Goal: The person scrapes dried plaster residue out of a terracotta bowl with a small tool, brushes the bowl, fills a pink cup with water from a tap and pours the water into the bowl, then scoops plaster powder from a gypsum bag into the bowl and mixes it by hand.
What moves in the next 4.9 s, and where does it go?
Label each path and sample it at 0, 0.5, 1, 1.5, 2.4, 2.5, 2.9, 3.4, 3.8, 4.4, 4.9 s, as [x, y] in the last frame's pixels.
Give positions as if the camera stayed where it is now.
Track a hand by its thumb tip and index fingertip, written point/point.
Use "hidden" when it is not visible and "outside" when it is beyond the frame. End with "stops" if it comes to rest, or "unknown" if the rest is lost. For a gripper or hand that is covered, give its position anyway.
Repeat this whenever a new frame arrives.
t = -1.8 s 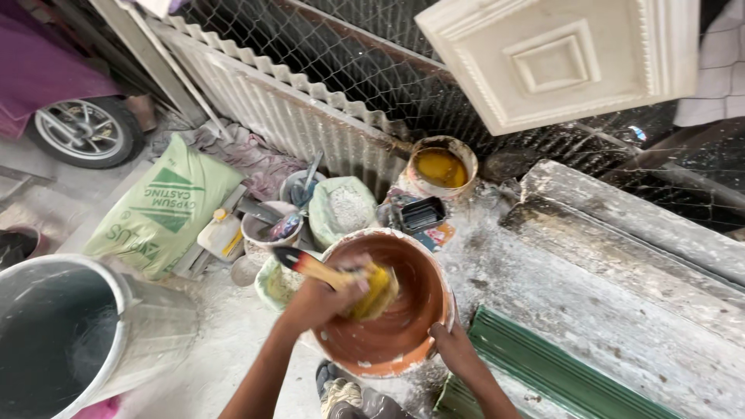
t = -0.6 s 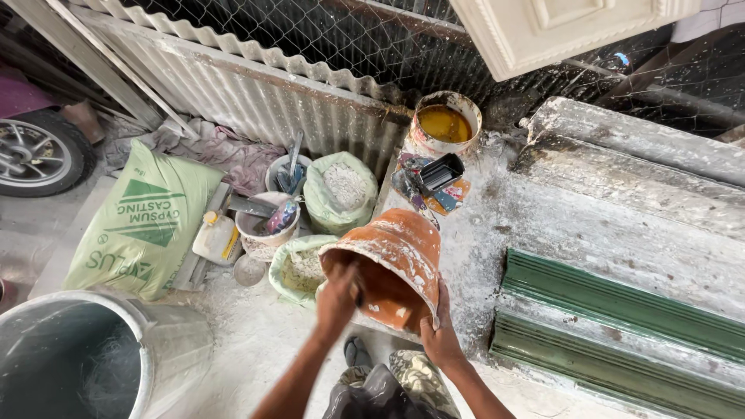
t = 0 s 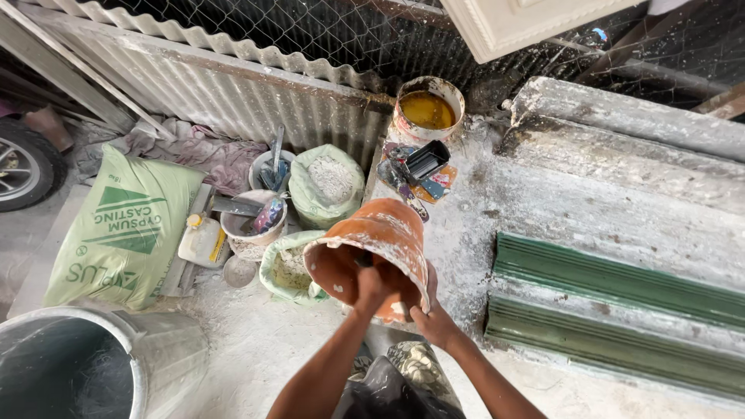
terracotta bowl: [370, 258] [372, 259] [388, 259] [381, 260] [386, 261] [390, 264] [381, 266] [378, 270] [378, 268] [378, 270] [371, 260]
wooden-handled paintbrush: [365, 260] [381, 303] [378, 280] [370, 273] [387, 286] [371, 284] [386, 293] [377, 257] [375, 243] [379, 268] [399, 253]
left hand: [396, 259]/[393, 244] [397, 295]/[393, 278] [392, 283]/[385, 288] [387, 289]/[380, 265] [414, 281]/[406, 261] [385, 289]/[385, 271] [417, 301]/[412, 279] [404, 262]/[404, 256] [396, 243]/[392, 252] [405, 246]/[412, 236] [407, 258]/[410, 245]
right hand: [411, 307]/[432, 258] [413, 301]/[432, 257] [434, 302]/[445, 249] [417, 309]/[440, 264] [425, 308]/[447, 265] [426, 311]/[450, 268] [425, 284]/[438, 257] [402, 242]/[400, 213] [389, 228]/[385, 207] [376, 230]/[367, 215] [375, 211]/[370, 197]

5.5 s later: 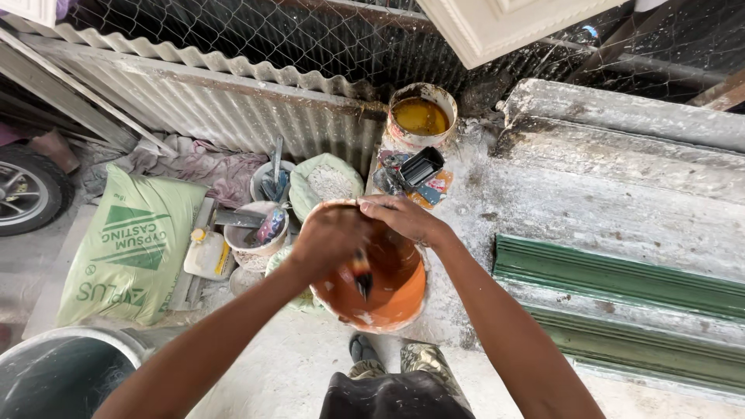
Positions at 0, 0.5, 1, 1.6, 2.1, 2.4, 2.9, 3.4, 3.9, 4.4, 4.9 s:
terracotta bowl: [367, 265] [368, 264] [364, 265] [388, 268] [424, 270] [414, 269] [415, 261] [431, 281] outside outside outside
wooden-handled paintbrush: [359, 265] [338, 254] [332, 239] [291, 231] [392, 128] [431, 102] [444, 97] [444, 97] hidden hidden hidden
left hand: [359, 240]/[357, 231] [328, 253]/[338, 221] [336, 241]/[329, 224] [309, 217]/[311, 216] [405, 133]/[404, 131] [439, 104]/[438, 113] [422, 119]/[417, 122] [380, 259]/[372, 256] [594, 394]/[585, 369] outside outside
right hand: [363, 209]/[359, 204] [367, 213]/[359, 205] [364, 213]/[358, 207] [437, 239]/[428, 223] [476, 279]/[478, 255] [467, 288]/[476, 273] [468, 277]/[472, 251] [482, 296]/[481, 275] outside outside outside

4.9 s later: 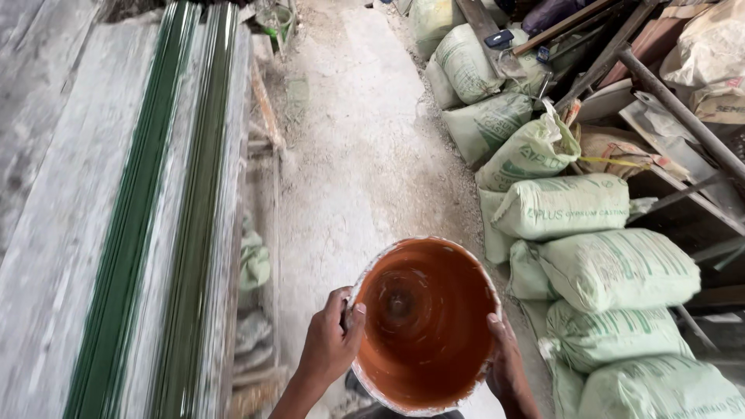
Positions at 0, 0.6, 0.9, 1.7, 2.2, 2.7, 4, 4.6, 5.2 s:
terracotta bowl: [423, 325] [405, 93] [389, 28] outside outside outside outside outside outside
left hand: [360, 309]/[351, 296] [361, 80]/[355, 84] [351, 18]/[347, 25] outside outside outside outside outside outside
right hand: [493, 317]/[485, 297] [450, 72]/[441, 75] [423, 4]/[419, 9] outside outside outside outside outside outside

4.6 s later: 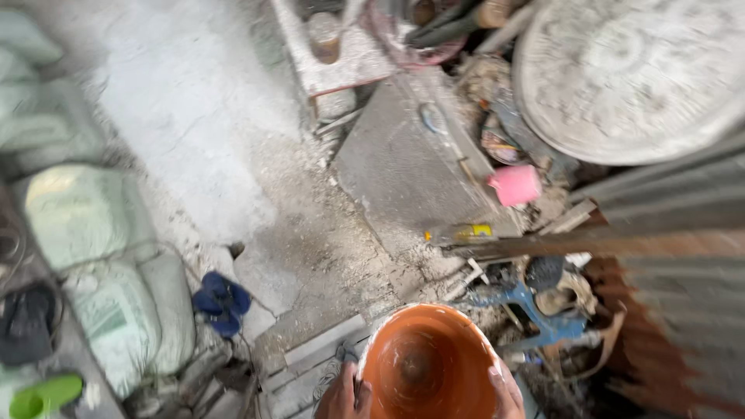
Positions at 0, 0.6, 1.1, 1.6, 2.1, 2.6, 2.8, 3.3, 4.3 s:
terracotta bowl: [428, 367] [360, 267] [353, 245] [358, 249] stops
pink plastic cup: [516, 185] [516, 185] [516, 185] [516, 185] [412, 234] [438, 274] stops
left hand: [362, 381]/[356, 366] [351, 289]/[333, 283] [358, 258]/[347, 257] [497, 169]/[518, 156] [396, 265]/[394, 250] [419, 289]/[414, 291] [427, 290]/[421, 292] stops
right hand: [493, 367]/[480, 343] [403, 295]/[406, 287] [399, 282]/[396, 272] [454, 303]/[452, 287] [452, 292]/[455, 279] [458, 278]/[460, 273] [459, 280]/[461, 274] [468, 281]/[467, 273] [470, 289]/[466, 277]

